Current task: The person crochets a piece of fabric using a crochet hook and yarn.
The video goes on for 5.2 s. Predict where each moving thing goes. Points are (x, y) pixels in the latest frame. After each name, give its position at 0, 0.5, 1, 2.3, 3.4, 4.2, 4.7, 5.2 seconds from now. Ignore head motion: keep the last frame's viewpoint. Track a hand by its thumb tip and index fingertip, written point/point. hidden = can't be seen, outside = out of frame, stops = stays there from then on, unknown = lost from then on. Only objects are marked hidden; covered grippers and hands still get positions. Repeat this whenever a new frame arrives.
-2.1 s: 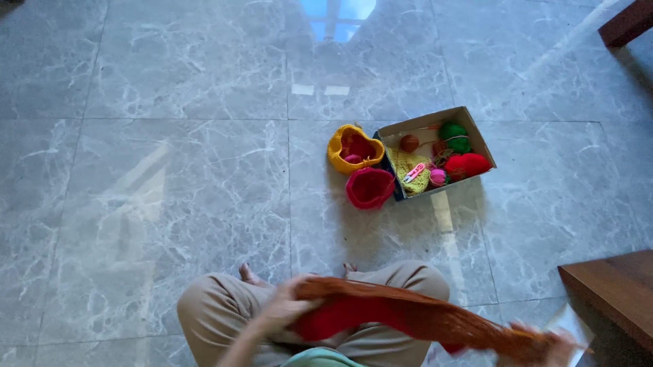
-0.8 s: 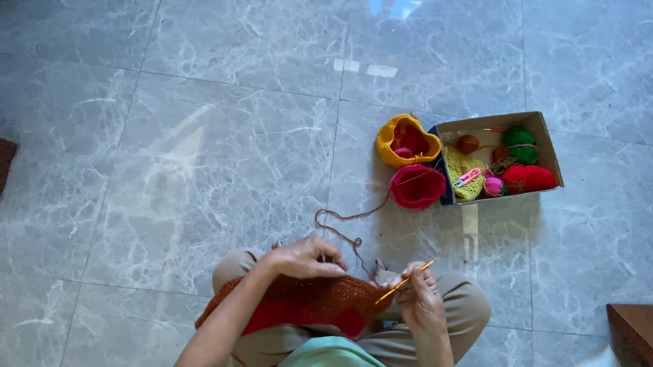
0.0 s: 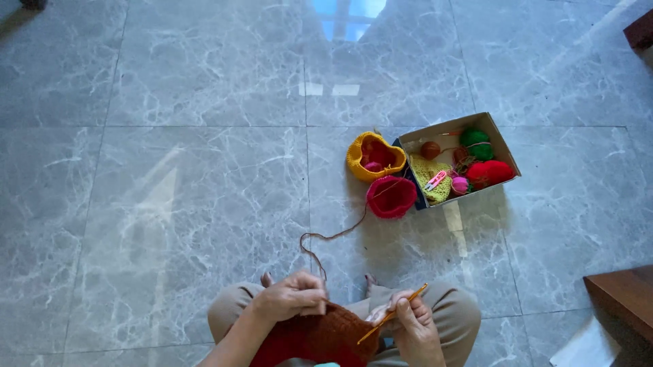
brown and red crocheted fabric: (316, 337) (313, 353) (318, 357) outside (296, 363) outside outside outside
orange crochet hook: (393, 313) (397, 325) (392, 328) (403, 347) (400, 356) (399, 348) (378, 335) (411, 324)
brown yarn strand: (311, 236) (325, 264) (332, 265) (354, 262) stops
left hand: (320, 296)/(319, 304) (290, 335)/(281, 338) (309, 328)/(302, 346) (369, 342)/(339, 274) (354, 347)/(348, 289) (365, 353)/(366, 299) (366, 339)/(357, 291) (355, 341)/(353, 298)
right hand: (404, 300)/(393, 309) (409, 309)/(396, 318) (402, 311)/(391, 321) (403, 344)/(400, 332) (392, 356)/(390, 347) (421, 356)/(401, 343) (379, 355)/(379, 344) (434, 321)/(416, 321)

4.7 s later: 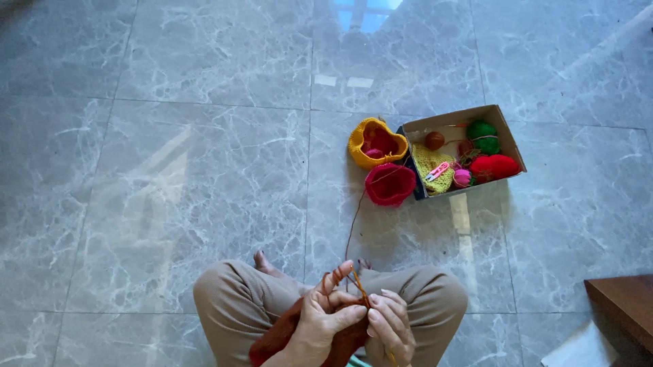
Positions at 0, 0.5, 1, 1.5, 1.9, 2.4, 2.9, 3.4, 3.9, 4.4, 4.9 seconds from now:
brown and red crocheted fabric: (316, 338) (336, 340) (305, 330) (322, 349) (339, 346) (339, 338) (338, 345) (331, 345) (344, 344) (303, 326) (336, 344)
orange crochet hook: (370, 309) (405, 301) (372, 310) (402, 312) (380, 303) (384, 315) (397, 307) (357, 302) (399, 321) (371, 310) (412, 326)
left hand: (359, 313)/(353, 268) (348, 314)/(348, 274) (362, 320)/(339, 255) (335, 330)/(349, 265) (363, 323)/(348, 255) (357, 323)/(356, 272) (344, 328)/(355, 277) (356, 323)/(350, 269) (358, 332)/(365, 278) (365, 313)/(359, 271) (347, 322)/(351, 309)
right hand: (371, 328)/(371, 317) (427, 299)/(410, 299) (370, 322)/(371, 311) (424, 308)/(406, 307) (399, 303)/(382, 300) (391, 332)/(386, 317) (416, 303)/(400, 303) (363, 340)/(366, 328) (421, 319)/(402, 315) (371, 336)/(375, 323) (438, 329)/(418, 322)

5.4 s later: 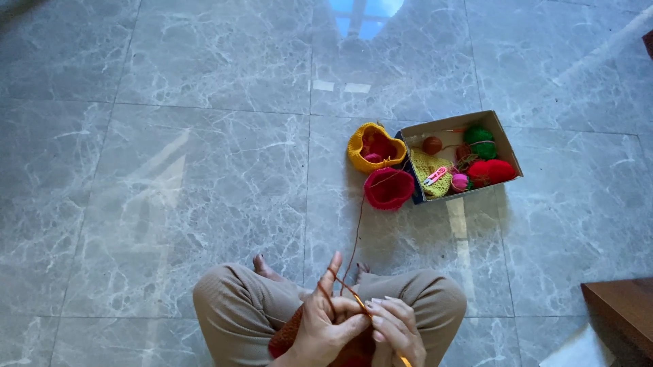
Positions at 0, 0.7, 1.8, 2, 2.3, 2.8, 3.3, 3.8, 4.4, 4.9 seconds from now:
brown and red crocheted fabric: (316, 342) (330, 351) (346, 342) (345, 347) (345, 350) (335, 355) (329, 336) (337, 353) (348, 347) (348, 341)
orange crochet hook: (377, 325) (406, 323) (386, 311) (395, 319) (391, 300) (399, 313) (389, 339) (360, 318) (394, 326) (371, 312)
brown yarn strand: (356, 238) (354, 234) (358, 236) (361, 236) (349, 240) (347, 242) (344, 242) (360, 238) (351, 239) (350, 238)
left hand: (366, 320)/(336, 258) (347, 332)/(351, 262) (363, 326)/(363, 269) (364, 330)/(360, 267) (361, 333)/(359, 272) (353, 332)/(357, 281) (349, 318)/(348, 273) (352, 331)/(357, 281) (359, 333)/(364, 282) (363, 321)/(355, 269)
right hand: (376, 334)/(375, 320) (426, 322)/(407, 318) (402, 339)/(398, 324) (407, 332)/(398, 317) (413, 298)/(395, 298) (420, 310)/(403, 308) (378, 340)/(372, 329) (379, 355)/(375, 335) (409, 333)/(395, 322) (374, 335)/(373, 323)

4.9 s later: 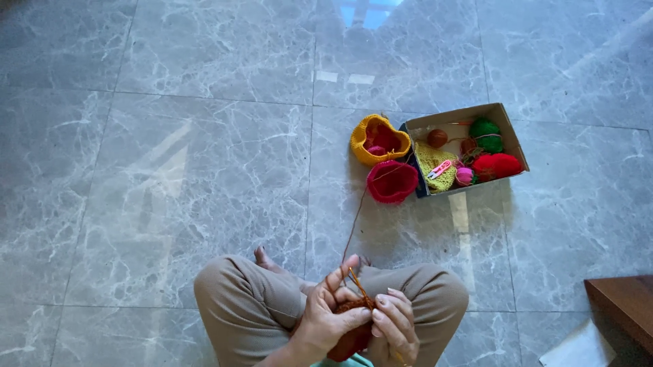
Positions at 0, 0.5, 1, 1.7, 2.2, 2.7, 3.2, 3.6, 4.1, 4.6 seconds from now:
brown and red crocheted fabric: (349, 334) (337, 341) (335, 337) (327, 349) (354, 335) (350, 342) (345, 336) (345, 338) (347, 334) (351, 347)
orange crochet hook: (372, 306) (411, 309) (371, 301) (408, 315) (398, 310) (397, 310) (403, 331) (411, 325) (409, 338) (380, 329)
brown yarn strand: (352, 230) (349, 233) (357, 229) (360, 235) (357, 234) (363, 233) (346, 233) (338, 230) (348, 232) (367, 229)
left hand: (365, 314)/(357, 262) (351, 322)/(359, 298) (368, 321)/(344, 253) (342, 334)/(361, 288) (355, 325)/(364, 281) (353, 331)/(362, 274) (346, 318)/(358, 274) (350, 323)/(363, 278) (351, 320)/(363, 281) (361, 335)/(367, 270)
right hand: (375, 328)/(375, 316) (432, 307)/(414, 305) (377, 326)/(377, 314) (430, 310)/(412, 311) (417, 309)/(402, 305) (420, 309)/(403, 306) (406, 335)/(396, 324) (422, 327)/(408, 319) (412, 339)/(400, 328) (407, 355)/(395, 335)

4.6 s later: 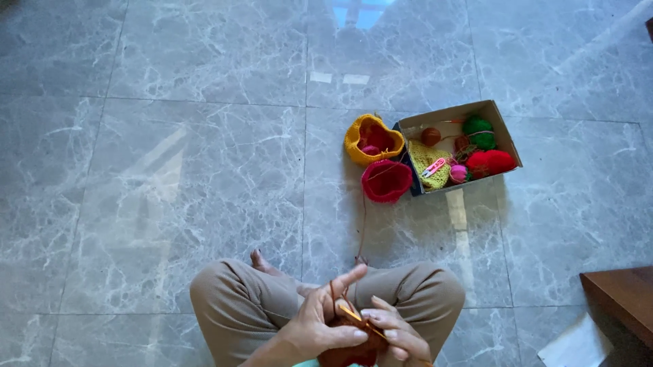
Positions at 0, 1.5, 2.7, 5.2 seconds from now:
brown and red crocheted fabric: (349, 349) (334, 343) (332, 347) (334, 320)
orange crochet hook: (377, 330) (407, 321) (404, 316) (345, 300)
left hand: (358, 337)/(363, 271) (343, 325)/(356, 292) (341, 326)/(354, 282) (316, 307)/(323, 307)
right hand: (405, 356)/(393, 336) (421, 321)/(410, 316) (423, 316)/(409, 313) (398, 317)/(391, 287)

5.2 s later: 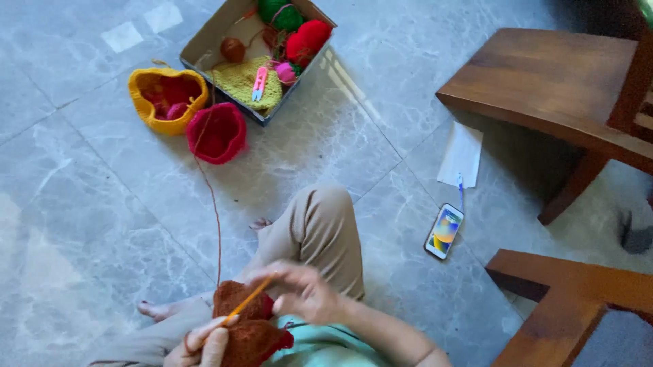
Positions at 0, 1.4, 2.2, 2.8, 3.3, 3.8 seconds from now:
brown and red crocheted fabric: (248, 328) (244, 359) outside outside outside outside
orange crochet hook: (248, 300) (281, 298) (276, 357) (282, 332) (265, 338) (276, 334)
brown yarn strand: (216, 214) (189, 350) (182, 288) (183, 296) (187, 289) (188, 293)
left hand: (219, 335)/(228, 328) outside/(175, 319) outside/(185, 333) outside/(207, 337) outside/(194, 323) outside/(187, 317)
right hand: (275, 307)/(254, 279) (285, 299)/(273, 293) (261, 362)/(258, 352) (283, 329)/(273, 332) (263, 343)/(254, 338) (275, 338)/(263, 332)

